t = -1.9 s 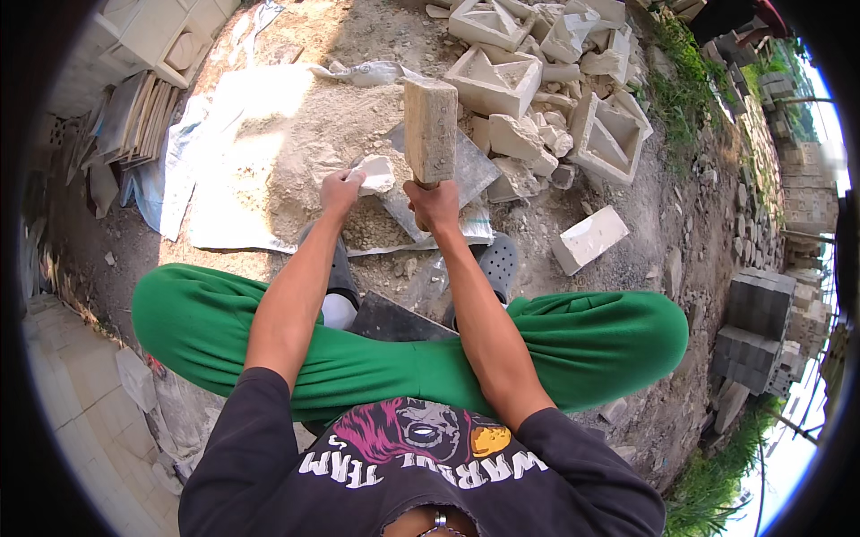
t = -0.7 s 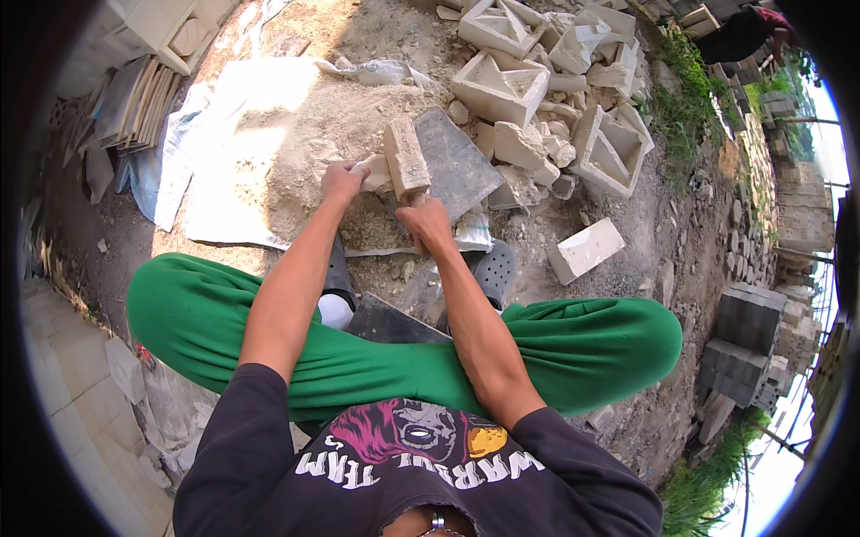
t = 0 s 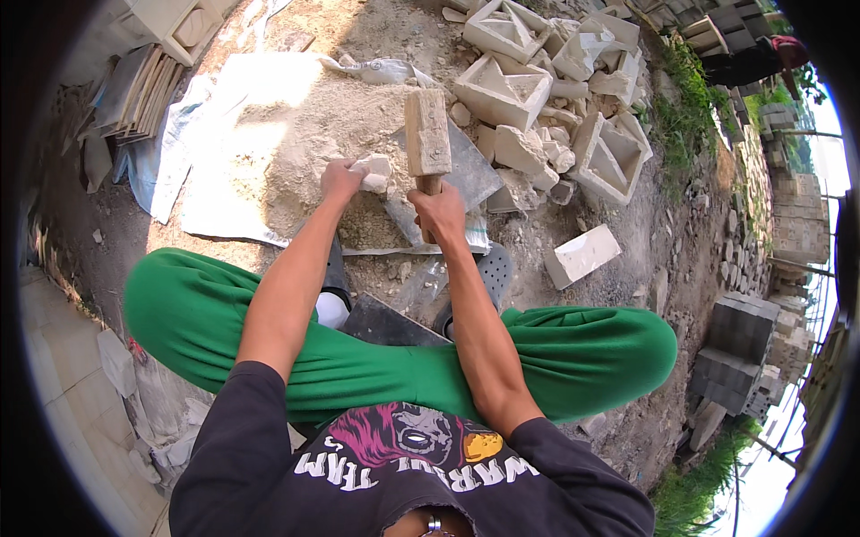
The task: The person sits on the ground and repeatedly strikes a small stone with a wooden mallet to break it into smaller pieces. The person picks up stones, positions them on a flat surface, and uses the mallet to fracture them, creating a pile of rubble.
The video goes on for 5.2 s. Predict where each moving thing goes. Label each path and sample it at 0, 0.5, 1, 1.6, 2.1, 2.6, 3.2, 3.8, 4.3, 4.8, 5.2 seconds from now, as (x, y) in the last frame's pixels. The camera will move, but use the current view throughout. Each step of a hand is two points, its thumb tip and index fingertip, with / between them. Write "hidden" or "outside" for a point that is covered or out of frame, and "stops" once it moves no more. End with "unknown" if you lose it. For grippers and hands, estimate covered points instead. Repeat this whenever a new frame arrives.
wooden mallet: (427, 134) (417, 158) (418, 160) (420, 151) (414, 167) (462, 173) (455, 174) (453, 174) (454, 154) (456, 145) (438, 169)
small white stone chunk: (372, 173) (374, 171) (377, 168) (377, 169) (373, 171) (363, 167) (340, 182) stops
left hand: (368, 169)/(357, 164) (368, 171)/(359, 167) (373, 168)/(360, 162) (371, 166)/(360, 164) (369, 168)/(356, 167) (350, 165)/(347, 171) (386, 185)/(382, 173) (403, 182)/(402, 173) (383, 162)/(386, 151) (387, 183)/(386, 176) (400, 191)/(399, 188)
right hand: (413, 194)/(418, 196) (407, 212)/(414, 215) (410, 211)/(417, 217) (410, 207)/(417, 214) (407, 220)/(414, 229) (434, 220)/(436, 226) (425, 220)/(427, 228) (426, 223)/(430, 229) (425, 212)/(429, 210) (428, 204)/(436, 208) (426, 224)/(434, 229)

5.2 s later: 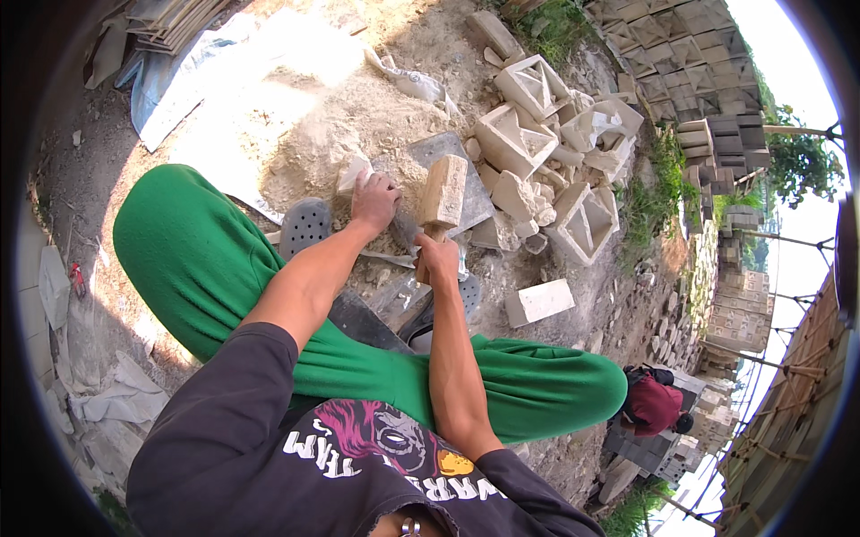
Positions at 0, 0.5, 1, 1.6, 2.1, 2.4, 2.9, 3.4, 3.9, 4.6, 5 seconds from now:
wooden mallet: (443, 192) (471, 213) (462, 210) (454, 192) (426, 184) (465, 174) (468, 201) (446, 203) (438, 177) (421, 189) (477, 212)
left hand: (399, 201)/(399, 198) (408, 184)/(405, 149) (406, 193)/(415, 171) (407, 181)/(407, 175) (394, 170)/(395, 163) (393, 182)/(396, 177) (399, 199)/(397, 195) (411, 193)/(411, 188) (387, 177)/(390, 170) (396, 199)/(394, 194) (414, 198)/(411, 195)
right hand: (419, 239)/(422, 245) (437, 250)/(438, 256) (428, 247)/(429, 255) (427, 238)/(430, 245) (411, 232)/(417, 238) (426, 218)/(429, 224) (435, 237)/(435, 245) (417, 243)/(420, 249) (411, 222)/(416, 230) (408, 238)/(412, 247) (440, 247)/(442, 254)

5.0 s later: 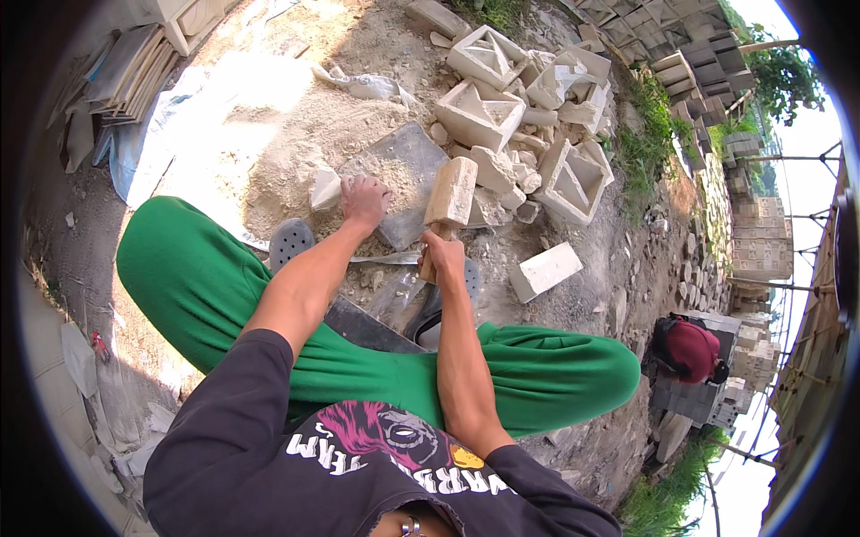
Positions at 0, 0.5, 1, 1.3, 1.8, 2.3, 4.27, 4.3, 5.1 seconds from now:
wooden mallet: (451, 193) (414, 182) (417, 186) (425, 191) (408, 174) (404, 178) (395, 178) (396, 181) (421, 187)
left hand: (388, 196)/(386, 194) (375, 184)/(374, 175) (377, 187)/(378, 182) (384, 192)/(382, 186) (347, 158)/(350, 145) (355, 156)/(365, 145) (355, 165)/(359, 154) (351, 163)/(354, 151) (335, 163)/(341, 160)
right hand: (423, 237)/(427, 244) (393, 231)/(401, 238) (401, 232)/(408, 239) (401, 236)/(403, 244) (386, 224)/(394, 228) (389, 229)/(398, 233) (385, 226)/(393, 231) (384, 229)/(392, 235) (400, 234)/(401, 242)

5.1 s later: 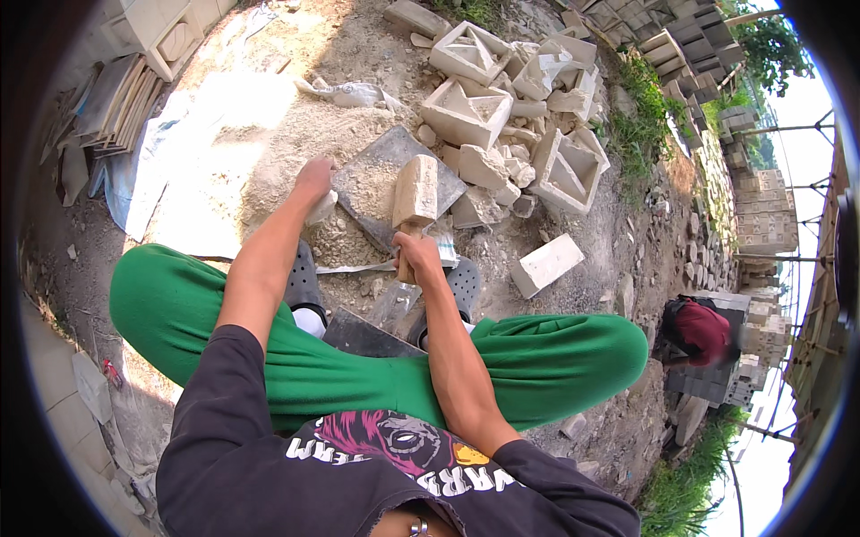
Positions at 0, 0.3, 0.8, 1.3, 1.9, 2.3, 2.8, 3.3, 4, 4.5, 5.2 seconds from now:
wooden mallet: (415, 192) (426, 195) (429, 195) (386, 184) (378, 196) (429, 187) (422, 153) (394, 152) (351, 183) (418, 176) (434, 187)
left hand: (329, 174)/(335, 170) (329, 171)/(332, 168) (362, 173)/(366, 166) (331, 184)/(347, 165) (326, 178)/(328, 177) (337, 169)/(337, 166) (349, 158)/(347, 154) (321, 178)/(315, 169) (313, 190)/(314, 179) (339, 229)/(341, 220) (365, 201)/(363, 195)
right hand: (398, 240)/(400, 248) (406, 242)/(408, 251) (405, 242)/(408, 249) (381, 234)/(390, 242) (380, 245)/(391, 247) (406, 237)/(410, 247) (396, 212)/(402, 220) (377, 212)/(384, 217) (359, 233)/(375, 234) (394, 223)/(397, 233) (405, 229)/(405, 239)

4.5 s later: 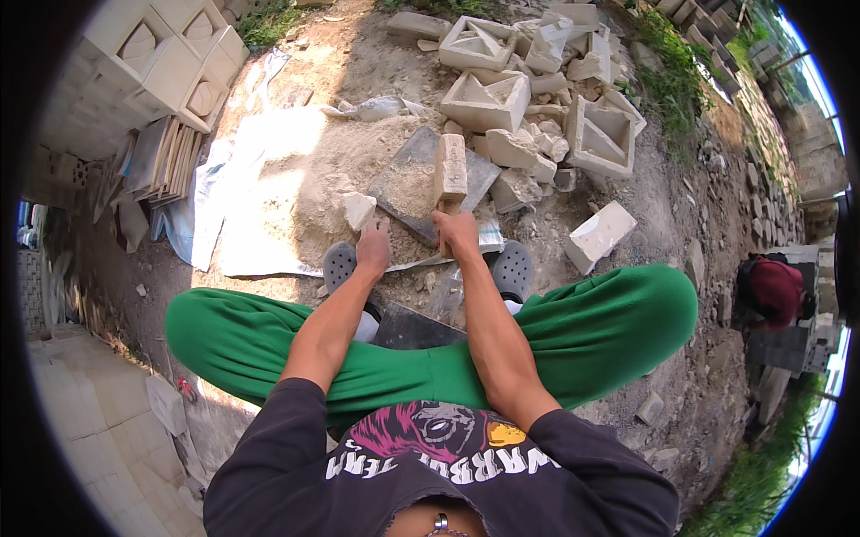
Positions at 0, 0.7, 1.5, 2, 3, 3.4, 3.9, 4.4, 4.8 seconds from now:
wooden mallet: (450, 169) (468, 177) (435, 180) (472, 157) (466, 171) (465, 180) (464, 181) (461, 134) (444, 178)
left hand: (388, 233)/(389, 224) (407, 202)/(405, 198) (398, 194)/(396, 180) (416, 195)/(422, 188) (393, 244)/(383, 230) (401, 240)/(397, 227) (412, 216)/(404, 209) (381, 193)/(378, 191) (401, 245)/(395, 237)
right hand: (435, 218)/(442, 227) (448, 221)/(450, 231) (429, 229)/(440, 235) (455, 209)/(463, 215) (451, 215)/(456, 225) (451, 224)/(455, 234) (449, 226)/(452, 233) (443, 192)/(450, 195) (440, 227)/(447, 234)

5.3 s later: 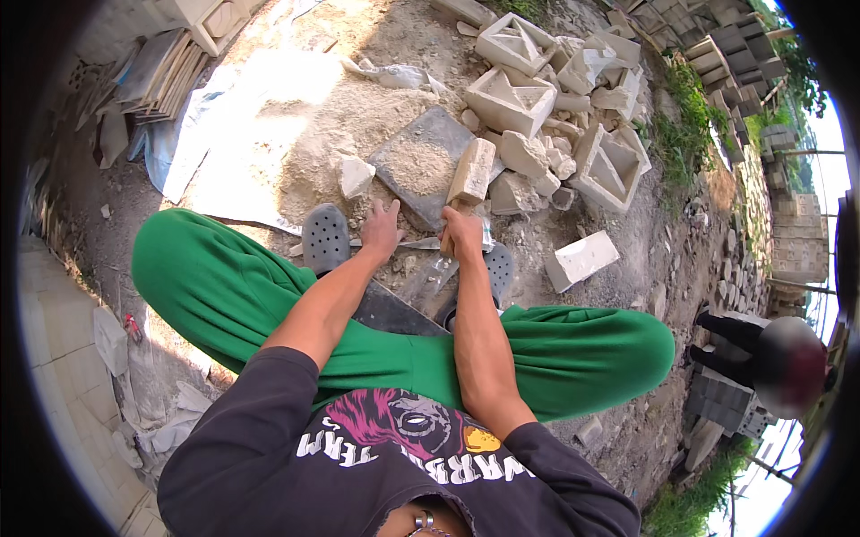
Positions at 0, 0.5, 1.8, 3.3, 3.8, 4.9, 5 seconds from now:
wooden mallet: (470, 173) (472, 172) (457, 160) (430, 170) (478, 177) (439, 133) (443, 147)
left hand: (402, 231)/(396, 204) (398, 220)/(390, 211) (399, 240)/(397, 230) (392, 161)/(391, 159) (404, 175)/(402, 174) (414, 193)/(405, 193) (407, 188)/(401, 177)
right hand: (444, 214)/(447, 223) (443, 214)/(446, 222) (434, 205)/(437, 214) (415, 221)/(421, 231) (446, 212)/(446, 222) (427, 182)/(433, 189) (428, 192)/(436, 201)

